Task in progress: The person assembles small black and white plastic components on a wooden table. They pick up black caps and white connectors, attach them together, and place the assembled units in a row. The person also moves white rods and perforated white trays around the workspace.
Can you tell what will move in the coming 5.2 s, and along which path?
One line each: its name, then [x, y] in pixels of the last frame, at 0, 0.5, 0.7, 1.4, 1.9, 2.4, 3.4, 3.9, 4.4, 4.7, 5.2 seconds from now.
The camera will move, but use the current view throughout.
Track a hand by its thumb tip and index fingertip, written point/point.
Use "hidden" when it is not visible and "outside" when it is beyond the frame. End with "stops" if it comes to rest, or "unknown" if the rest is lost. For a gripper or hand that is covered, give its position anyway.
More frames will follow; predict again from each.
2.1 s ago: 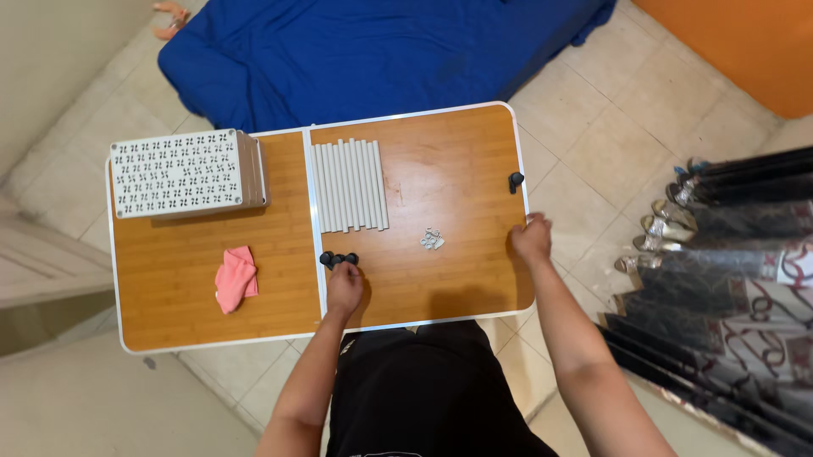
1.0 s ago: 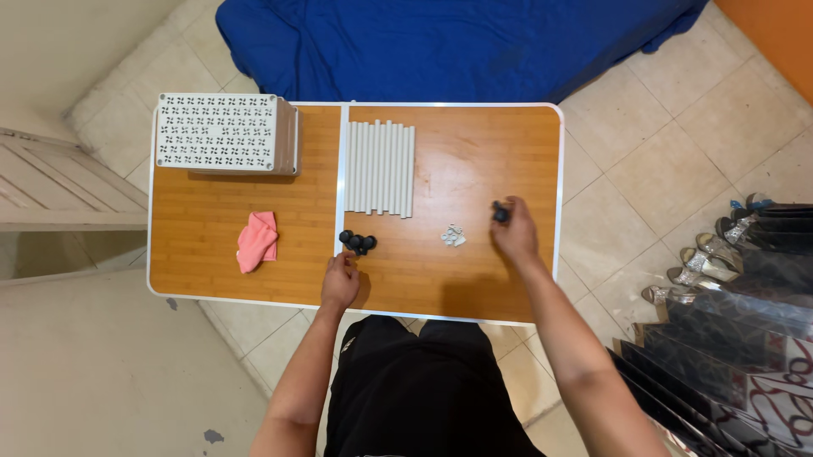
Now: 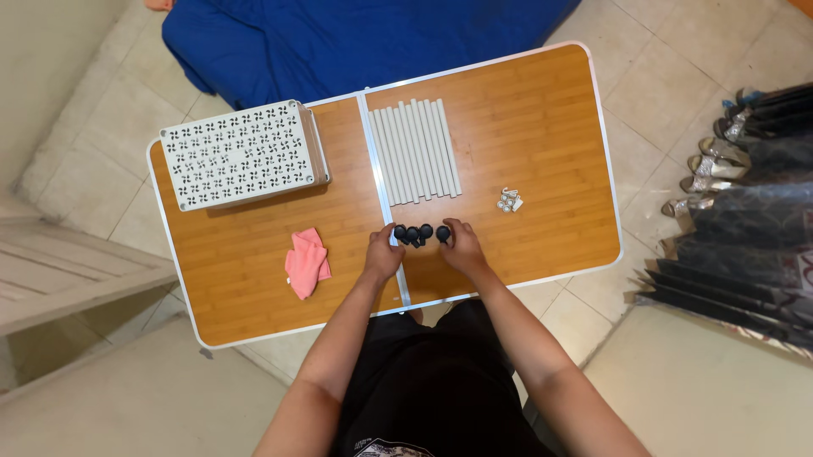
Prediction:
small white plastic hook: hidden hidden hidden [514, 208] [470, 220] [448, 221] [448, 230] stops
small white plastic hook: hidden hidden hidden hidden hidden [488, 205] [469, 227] [461, 227] [454, 225] [457, 224] [455, 234]
left hand: [398, 248]/[393, 225] [397, 243]/[387, 220] [396, 237]/[385, 217] [471, 240]/[465, 224] [453, 242]/[447, 228] [425, 243]/[423, 231] [415, 252]/[416, 246] [409, 259]/[410, 251] [400, 260]/[402, 251] [396, 261]/[398, 254] [402, 261]/[403, 253]
right hand: [445, 243]/[446, 221] [451, 240]/[458, 222] [493, 221]/[500, 207] [511, 210]/[514, 205] [472, 224]/[477, 222] [449, 228]/[454, 225] [474, 228]/[472, 223] [463, 233]/[468, 225] [455, 235]/[465, 228] [459, 226]/[461, 216] [458, 241]/[456, 231]

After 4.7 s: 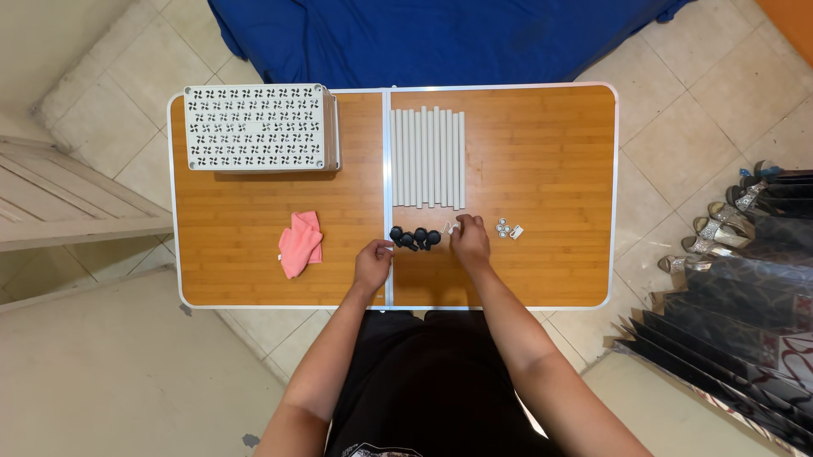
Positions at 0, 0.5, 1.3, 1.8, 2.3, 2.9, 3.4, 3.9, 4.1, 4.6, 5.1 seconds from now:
small white plastic hook: [455, 226] [450, 235] [453, 246] [438, 233] hidden hidden [468, 231] [468, 230] [461, 230] [462, 228] [462, 223]
left hand: [387, 251]/[391, 245] [394, 252]/[396, 245] [433, 247]/[430, 230] [437, 245]/[432, 228] [423, 240]/[425, 230] [432, 251]/[434, 241] [448, 253]/[446, 235] [457, 255]/[450, 233] [455, 252]/[448, 230] [457, 245]/[451, 224] [459, 240]/[456, 219]
right hand: [456, 229]/[459, 220] [452, 243]/[452, 233] [458, 249]/[458, 244] [453, 227]/[457, 226] [449, 238]/[438, 225] [458, 229]/[460, 223] [471, 229]/[475, 229] [474, 237]/[476, 231] [464, 234]/[467, 231] [465, 228]/[468, 228] [465, 222]/[467, 220]

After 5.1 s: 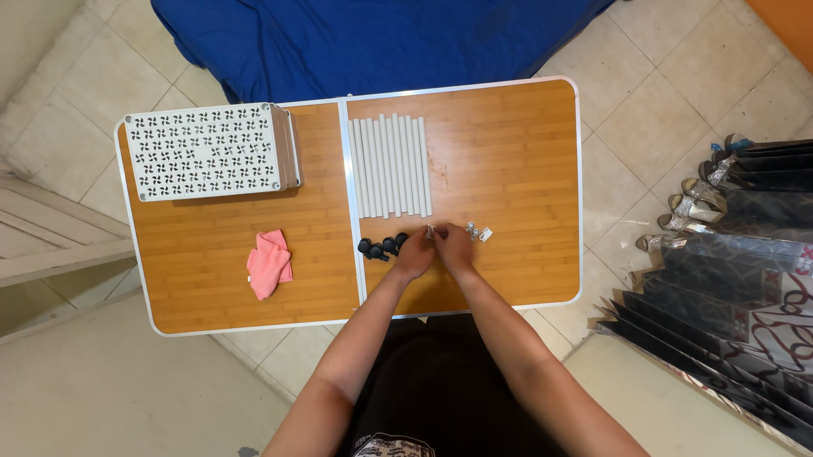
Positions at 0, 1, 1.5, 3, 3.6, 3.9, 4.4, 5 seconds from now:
small white plastic hook: [484, 234] [463, 250] [443, 244] [414, 235] stops
small white plastic hook: [488, 236] [457, 252] [423, 266] [412, 254] [444, 238] [445, 246] [433, 242] [434, 229]
left hand: [429, 249]/[425, 226] [461, 261]/[460, 247] [428, 272]/[429, 265] [412, 255]/[408, 254] [418, 247]/[414, 229] [422, 250]/[418, 229] [407, 245]/[410, 230] [363, 258]/[364, 243]
right hand: [433, 232]/[436, 229] [461, 258]/[468, 252] [446, 250]/[444, 247] [416, 266]/[413, 256] [448, 247]/[451, 244] [451, 254]/[451, 250] [438, 251]/[442, 243] [414, 242]/[417, 241]

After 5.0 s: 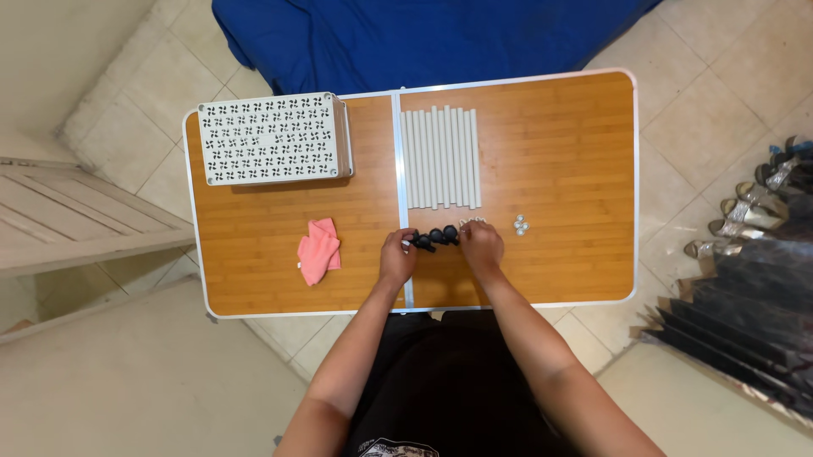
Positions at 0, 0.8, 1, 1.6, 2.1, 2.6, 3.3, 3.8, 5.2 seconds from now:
black caster wheel: [451, 234] [437, 229] [438, 229] [433, 223] [445, 232] stops
black caster wheel: [413, 237] [407, 232] [403, 228] [394, 225] [408, 234] stops
black caster wheel: [424, 241] [414, 237] [413, 232] [407, 226] [420, 233] stops
black caster wheel: [437, 236] [424, 234] [424, 230] [419, 225] [432, 233] stops
small white plastic cap: [521, 231] [521, 231] [521, 231] [521, 231] [521, 231] [511, 246] [496, 267] [473, 266] [412, 254]
left hand: [411, 246]/[413, 231] [415, 244]/[398, 224] [412, 237]/[395, 227] [404, 228]/[382, 225] [407, 250]/[400, 256] [459, 279]/[452, 284] [494, 279]/[489, 262] [467, 273]/[467, 262] [439, 257]/[438, 253]
right hand: [462, 231]/[465, 231] [433, 238]/[440, 225] [434, 237]/[441, 226] [438, 230]/[445, 224] [506, 260]/[520, 249] [519, 254]/[518, 232] [504, 272]/[501, 265] [477, 272]/[476, 266] [502, 255]/[503, 243]

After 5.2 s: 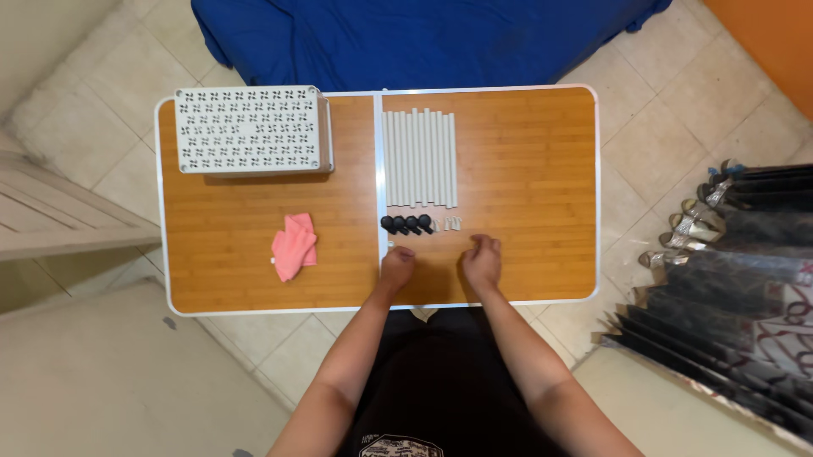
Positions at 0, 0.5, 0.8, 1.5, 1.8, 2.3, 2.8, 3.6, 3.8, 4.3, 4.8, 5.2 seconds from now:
small white plastic cap: hidden [469, 254] [447, 254] [396, 249] stops
small white plastic cap: [477, 254] [477, 254] [477, 254] [477, 254] [477, 254] [477, 254] [472, 259] [428, 263] [412, 259] [402, 244] stops
left hand: [412, 255]/[411, 251] [461, 261]/[457, 247] [443, 262]/[440, 251] [391, 266]/[396, 253] [385, 268]/[396, 253] [400, 262]/[403, 259] [458, 264]/[457, 254] [417, 270]/[418, 265] [409, 269]/[410, 265] [400, 264]/[405, 252] [397, 259]/[398, 256] [395, 260]/[396, 255]
right hand: [474, 251]/[475, 239] [480, 254]/[471, 246] [454, 255]/[446, 247] [410, 256]/[402, 246] [412, 256]/[405, 244] [429, 246]/[421, 243] [482, 258]/[472, 250] [430, 266]/[427, 258] [416, 260]/[413, 253] [406, 248]/[406, 241] [400, 252]/[396, 240] [401, 252]/[398, 242]

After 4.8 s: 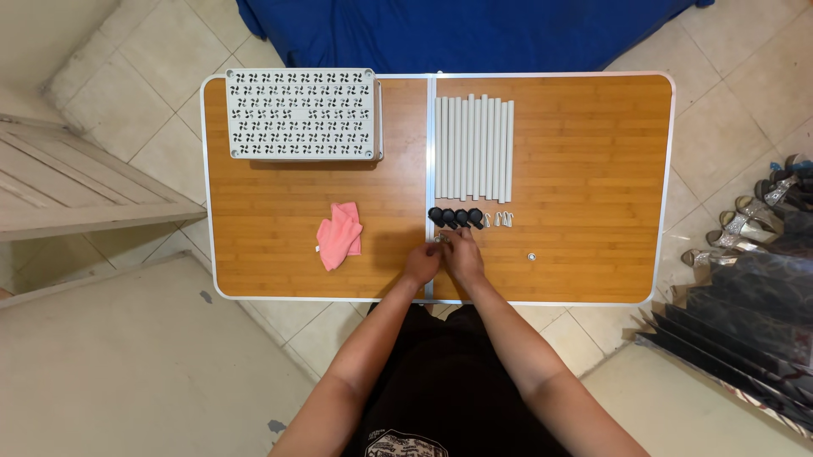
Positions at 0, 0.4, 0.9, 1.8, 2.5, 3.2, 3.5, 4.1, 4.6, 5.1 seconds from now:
small white plastic cap: [532, 256] [532, 256] [532, 256] [468, 249] [454, 243] hidden hidden [462, 257] hidden hidden
white perforated tray: [301, 114] [301, 114] [301, 114] [301, 114] [301, 114] [294, 131] [301, 132] [434, 149] [588, 154] [594, 136]
left hand: [439, 250]/[439, 245] [437, 250]/[437, 244] [433, 254]/[429, 237] [438, 260]/[435, 252] [415, 251]/[421, 249] [258, 158]/[232, 145] [257, 164]/[246, 150] [363, 171]/[354, 153] [515, 178]/[502, 162] [529, 176]/[518, 160]
right hand: [446, 245]/[443, 232] [447, 245]/[444, 235] [486, 252]/[484, 247] [465, 250]/[463, 247] [459, 248]/[462, 245] [374, 160]/[385, 141] [375, 169]/[376, 145] [508, 198]/[516, 172] [639, 194]/[651, 174] [637, 176]/[646, 152]

